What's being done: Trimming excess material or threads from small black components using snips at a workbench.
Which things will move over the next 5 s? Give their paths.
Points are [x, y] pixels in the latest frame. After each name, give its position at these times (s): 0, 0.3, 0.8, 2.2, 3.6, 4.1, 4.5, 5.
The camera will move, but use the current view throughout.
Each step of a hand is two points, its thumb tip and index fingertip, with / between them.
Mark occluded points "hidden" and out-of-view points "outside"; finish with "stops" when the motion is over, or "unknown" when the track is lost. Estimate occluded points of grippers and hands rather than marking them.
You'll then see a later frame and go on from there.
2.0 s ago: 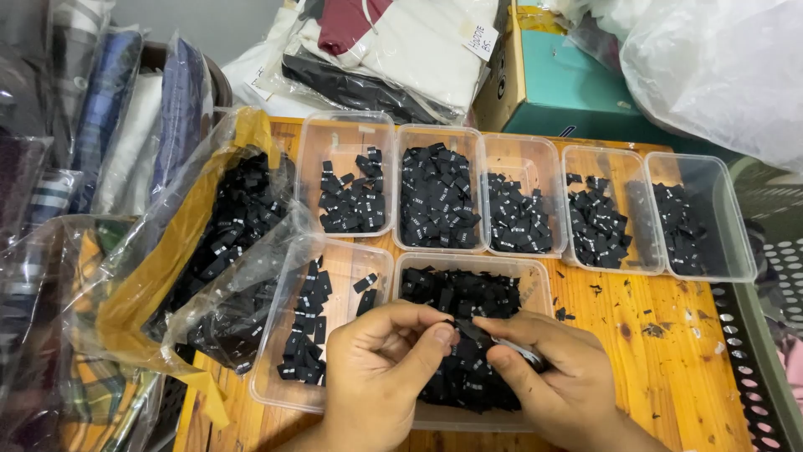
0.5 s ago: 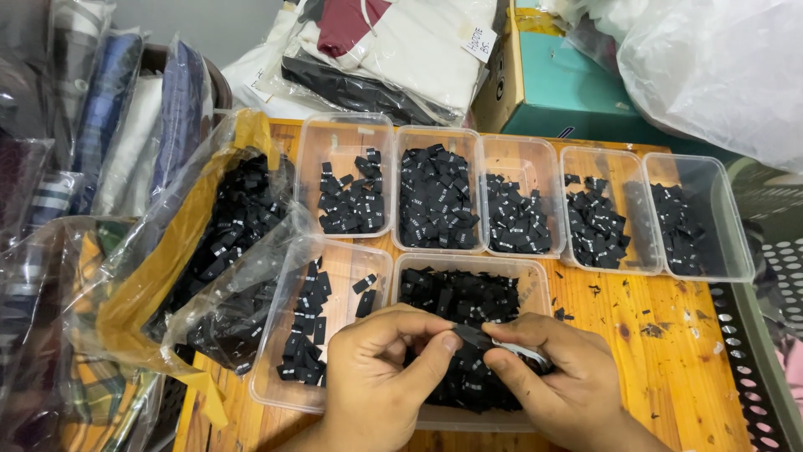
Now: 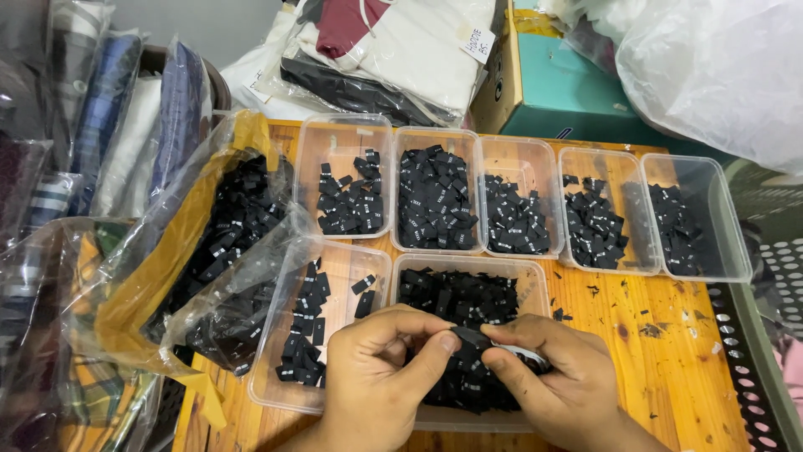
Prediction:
metal thread snips: [502, 348] [512, 336] [522, 351] [526, 344] [534, 341] [541, 333] stops
small black fabric label: [455, 330] [464, 329] [478, 348] [473, 346] [483, 354] stops
left hand: [451, 335]/[451, 332] [459, 338]/[460, 331] [475, 350]/[474, 347] [462, 345]/[465, 333] [477, 360]/[476, 354] [470, 354]/[474, 336] stops
right hand: [488, 356]/[490, 334] [510, 353]/[501, 315] [471, 362]/[491, 370] [478, 362]/[491, 365] [487, 357]/[496, 366] [496, 350]/[498, 352] [496, 350]/[499, 350] [493, 350]/[490, 347]

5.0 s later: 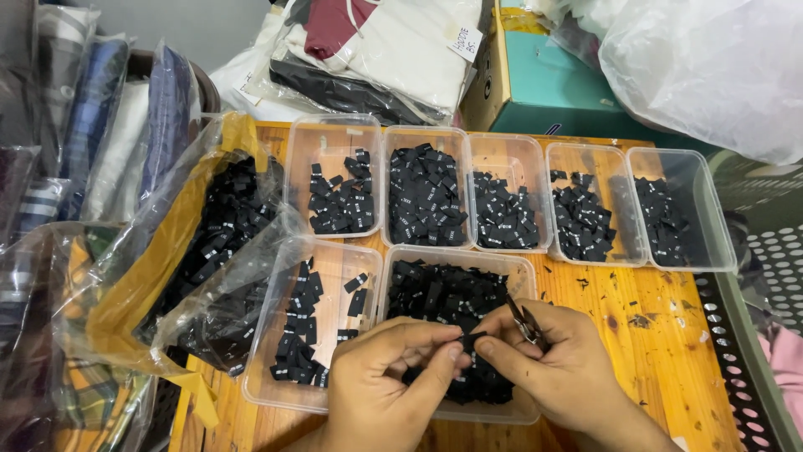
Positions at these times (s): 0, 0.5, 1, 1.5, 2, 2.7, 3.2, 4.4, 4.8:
metal thread snips: [528, 326] [523, 332] [525, 330] [525, 342] [493, 335] [476, 346] [470, 352] [464, 350] [464, 350]
small black fabric label: [469, 342] [469, 342] [468, 342] [463, 347] [444, 329] [447, 341] [445, 342] [441, 338] [439, 335]
left hand: [460, 345]/[460, 332] [460, 343]/[462, 334] [456, 343]/[458, 337] [465, 353]/[463, 334] [437, 335]/[438, 326] [439, 348]/[437, 338] [437, 347]/[440, 340] [434, 343]/[436, 337] [433, 343]/[433, 337]
right hand: [481, 342]/[479, 340] [477, 349]/[475, 344] [478, 350]/[480, 342] [478, 353]/[478, 353] [514, 343]/[461, 341] [491, 369]/[469, 370] [485, 373]/[465, 368] [469, 369]/[454, 357] [466, 368]/[451, 356]

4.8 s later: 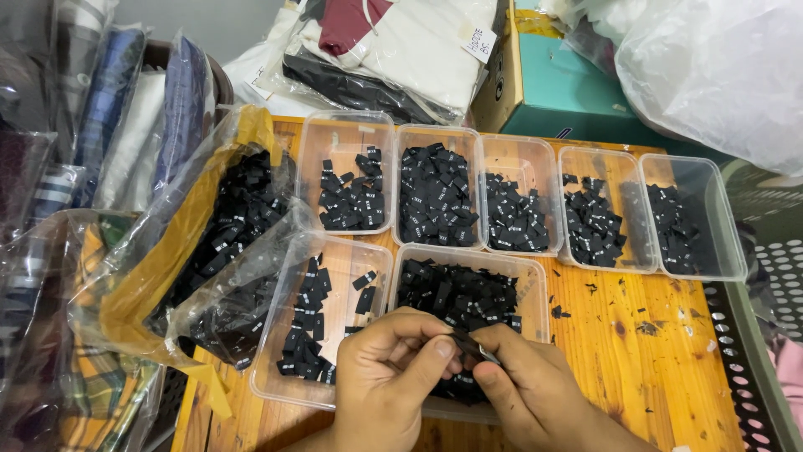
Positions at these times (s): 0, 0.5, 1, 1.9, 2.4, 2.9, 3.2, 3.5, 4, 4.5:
right hand: [480, 368]/[463, 356] [499, 355]/[478, 364] [480, 366]/[465, 354] [481, 365]/[467, 349] stops

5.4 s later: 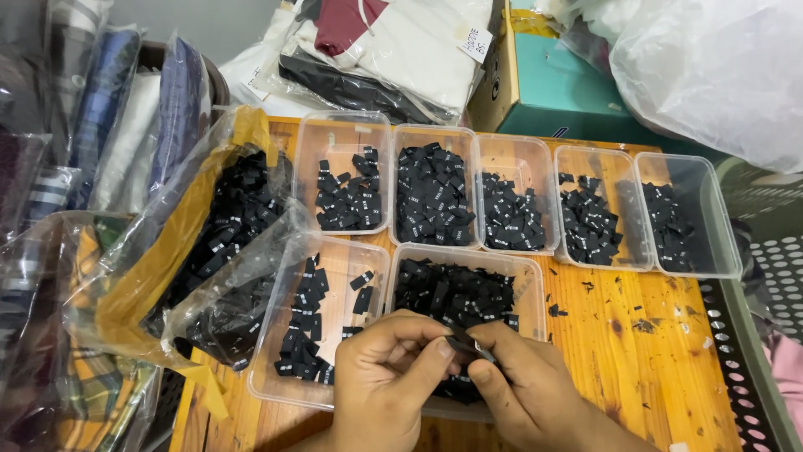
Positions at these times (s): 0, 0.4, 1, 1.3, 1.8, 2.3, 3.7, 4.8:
metal thread snips: [474, 348] [475, 350] [477, 346] [476, 350] [475, 347] [477, 345] [527, 314] [506, 212]
small black fabric label: [452, 335] [452, 338] [453, 336] [453, 338] [452, 337] [455, 336] [489, 323] [475, 218]
left hand: [449, 340]/[450, 340] [448, 342]/[451, 342] [448, 342]/[451, 342] [449, 343]/[452, 343] [449, 342]/[451, 342] [451, 342]/[455, 345] [470, 362]/[459, 303] [373, 304]/[373, 285]
right hand: [477, 367]/[462, 350] [476, 370]/[460, 351] [481, 366]/[465, 346] [479, 367]/[466, 350] [476, 367]/[465, 350] [479, 363]/[465, 349] [494, 328]/[498, 333] [485, 218]/[494, 226]

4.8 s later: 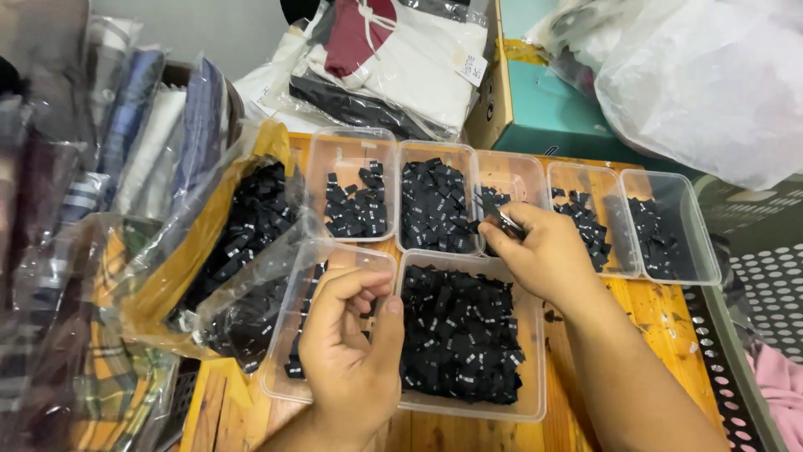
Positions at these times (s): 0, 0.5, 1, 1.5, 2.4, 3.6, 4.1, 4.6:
metal thread snips: [504, 221] [512, 221] [508, 275] [467, 335] [531, 306] [525, 318] [495, 221] [449, 317]
small black fabric label: hidden hidden hidden hidden [476, 322] [460, 324] [468, 222] hidden
left hand: [389, 298]/[390, 280] [398, 304]/[398, 287] [381, 297]/[373, 274] [325, 308]/[319, 273] [462, 330]/[461, 309] [453, 323]/[444, 329] [388, 285]/[388, 277] [352, 291]/[334, 285]
right hand: [485, 226]/[493, 234] [483, 224]/[488, 239] [493, 279]/[473, 265] [469, 350]/[454, 334] [486, 333]/[489, 324] [474, 329]/[472, 332] [471, 227]/[473, 230] [438, 334]/[428, 312]

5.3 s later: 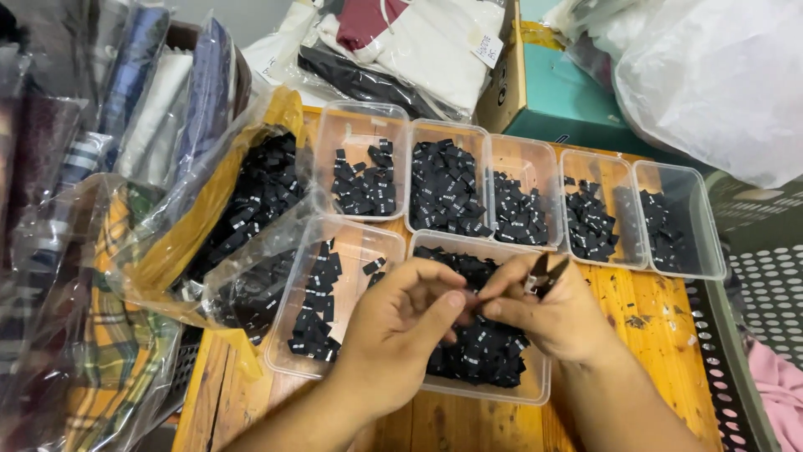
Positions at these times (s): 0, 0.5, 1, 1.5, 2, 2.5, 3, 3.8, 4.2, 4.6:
metal thread snips: [542, 276] [541, 296] [547, 309] [548, 307] [547, 303] [545, 306] [548, 307] [544, 305] stops
left hand: [461, 300]/[465, 291] [476, 317]/[471, 301] [468, 304]/[460, 297] [470, 306]/[463, 293] [471, 310]/[464, 294] [474, 310]/[470, 290] [476, 309]/[477, 294] [474, 314]/[477, 298] stops
right hand: [486, 313]/[485, 299] [487, 331]/[478, 290] [489, 326]/[490, 310] [488, 317]/[490, 308] [493, 315]/[490, 301] [487, 318]/[489, 310] [492, 312]/[491, 305] [486, 319]/[488, 307] stops

